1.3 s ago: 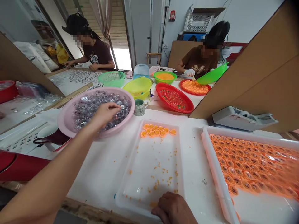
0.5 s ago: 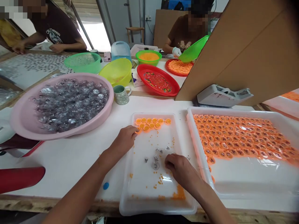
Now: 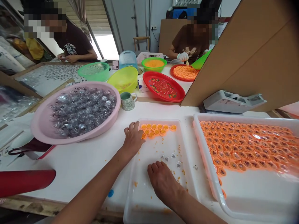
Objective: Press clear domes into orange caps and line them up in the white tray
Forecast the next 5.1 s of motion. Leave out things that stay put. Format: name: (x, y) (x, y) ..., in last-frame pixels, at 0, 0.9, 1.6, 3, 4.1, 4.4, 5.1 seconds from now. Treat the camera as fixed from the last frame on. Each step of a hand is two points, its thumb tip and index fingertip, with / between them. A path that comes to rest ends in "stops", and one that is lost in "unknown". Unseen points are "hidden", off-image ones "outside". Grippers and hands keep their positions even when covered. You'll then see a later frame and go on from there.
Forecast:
orange cap: (143, 136) (167, 168) (171, 168) (183, 177) (186, 170) (240, 176) (232, 188)
clear plastic dome: hidden (172, 171) (170, 166) (179, 179) (184, 173) (202, 178) (234, 188)
left hand: (142, 139)/(143, 138) (174, 163)/(175, 163) (176, 172)/(177, 162) (179, 181)/(189, 170) (183, 173)/(180, 165) (176, 150)/(178, 145) (152, 146)/(156, 150)
right hand: (156, 179)/(150, 176) (178, 175)/(173, 169) (177, 169)/(173, 169) (190, 188)/(187, 182) (189, 176)/(186, 170) (236, 178)/(232, 173) (170, 163)/(166, 164)

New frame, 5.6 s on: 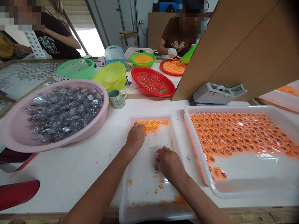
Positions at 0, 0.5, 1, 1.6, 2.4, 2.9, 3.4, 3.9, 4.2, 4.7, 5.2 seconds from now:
orange cap: (144, 131) (151, 151) (156, 158) (159, 159) (165, 160) (166, 158) (166, 159) (168, 159) (169, 163) (166, 162) (167, 159)
clear plastic dome: hidden (166, 157) (169, 165) (168, 166) (166, 160) (167, 159) (166, 162) (167, 162) (170, 164) (166, 164) (168, 161)
left hand: (144, 133)/(144, 132) (146, 153)/(154, 152) (159, 164)/(160, 155) (161, 165)/(163, 152) (162, 162)/(169, 155) (165, 165)/(169, 155) (165, 163)/(171, 157) (166, 162)/(171, 154) (167, 162)/(170, 158) (170, 168)/(172, 159) (168, 163)/(170, 158)
right hand: (164, 159)/(157, 159) (167, 158)/(164, 155) (170, 164)/(170, 162) (170, 164)/(171, 162) (167, 161)/(168, 160) (169, 160)/(170, 161) (169, 162)/(170, 155) (168, 164)/(170, 156) (176, 169)/(171, 167) (171, 165)/(170, 156) (168, 160)/(166, 161)

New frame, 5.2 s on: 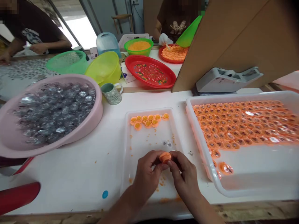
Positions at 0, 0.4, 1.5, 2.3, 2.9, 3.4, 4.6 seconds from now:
orange cap: (165, 157) (246, 156) hidden hidden hidden hidden hidden
orange cap: (138, 126) (141, 122) (162, 162) (140, 157) (150, 159) (151, 160) (158, 159)
clear plastic dome: (165, 160) (247, 156) hidden hidden hidden hidden hidden
clear plastic dome: hidden hidden hidden (152, 155) (160, 161) (161, 161) (158, 160)
left hand: (166, 162)/(168, 157) (142, 124)/(138, 128) (161, 168)/(162, 153) (143, 154)/(146, 151) (152, 155)/(156, 154) (152, 155)/(156, 154) (162, 167)/(164, 154)
right hand: (165, 159)/(164, 159) (247, 155)/(248, 157) (164, 165)/(163, 160) (159, 153)/(157, 151) (163, 160)/(167, 157) (164, 160)/(166, 158) (166, 163)/(165, 165)

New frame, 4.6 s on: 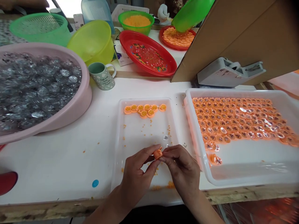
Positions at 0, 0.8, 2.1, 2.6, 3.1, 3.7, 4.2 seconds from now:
orange cap: (158, 154) (157, 154) (223, 144) (223, 148) stops
orange cap: hidden (144, 114) (152, 124) (145, 138) (145, 150) (149, 154) (146, 153)
clear plastic dome: (158, 156) (158, 158) (223, 144) (223, 147) stops
clear plastic dome: hidden hidden (155, 154) (154, 159) (153, 165) (164, 161) (166, 153)
left hand: (160, 161)/(163, 148) (156, 159)/(160, 149) (148, 124)/(150, 123) (142, 139)/(147, 134) (152, 153)/(153, 148) (152, 149)/(156, 147) (150, 149)/(153, 147)
right hand: (164, 157)/(164, 159) (162, 157)/(164, 152) (227, 144)/(231, 150) (157, 160)/(150, 163) (161, 164)/(157, 166) (161, 170)/(168, 167) (167, 156)/(167, 156)

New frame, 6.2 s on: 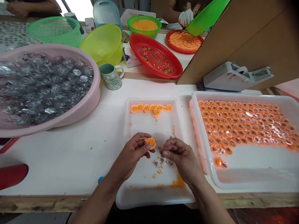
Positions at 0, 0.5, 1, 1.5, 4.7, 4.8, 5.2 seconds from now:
orange cap: (151, 143) (158, 149) (162, 151) (164, 152) (235, 166) stops
clear plastic dome: (161, 150) (161, 150) (162, 153) (164, 155) (236, 166) stops
left hand: (152, 143)/(154, 139) (159, 148)/(165, 141) (163, 156)/(169, 139) (164, 156)/(171, 142) (158, 163)/(163, 163) (156, 158)/(161, 159) (149, 121)/(149, 119)
right hand: (162, 152)/(165, 148) (164, 151)/(163, 149) (169, 153)/(168, 155) (169, 156)/(170, 155) (240, 162)/(241, 166) unknown

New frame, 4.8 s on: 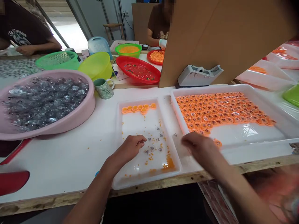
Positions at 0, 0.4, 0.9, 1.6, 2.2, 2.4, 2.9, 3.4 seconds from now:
orange cap: (144, 111) (144, 111) (142, 116) (139, 125) (138, 145) (143, 148) (151, 153) (153, 155)
clear plastic dome: hidden hidden (150, 149) (146, 148) (153, 149) (152, 151) (151, 152) (152, 158)
left hand: (142, 143)/(148, 144) (136, 117)/(136, 116) (145, 115)/(144, 113) (137, 127)/(140, 124) (141, 150)/(141, 140) (145, 154)/(145, 143) (151, 159)/(154, 145) (151, 161)/(154, 151)

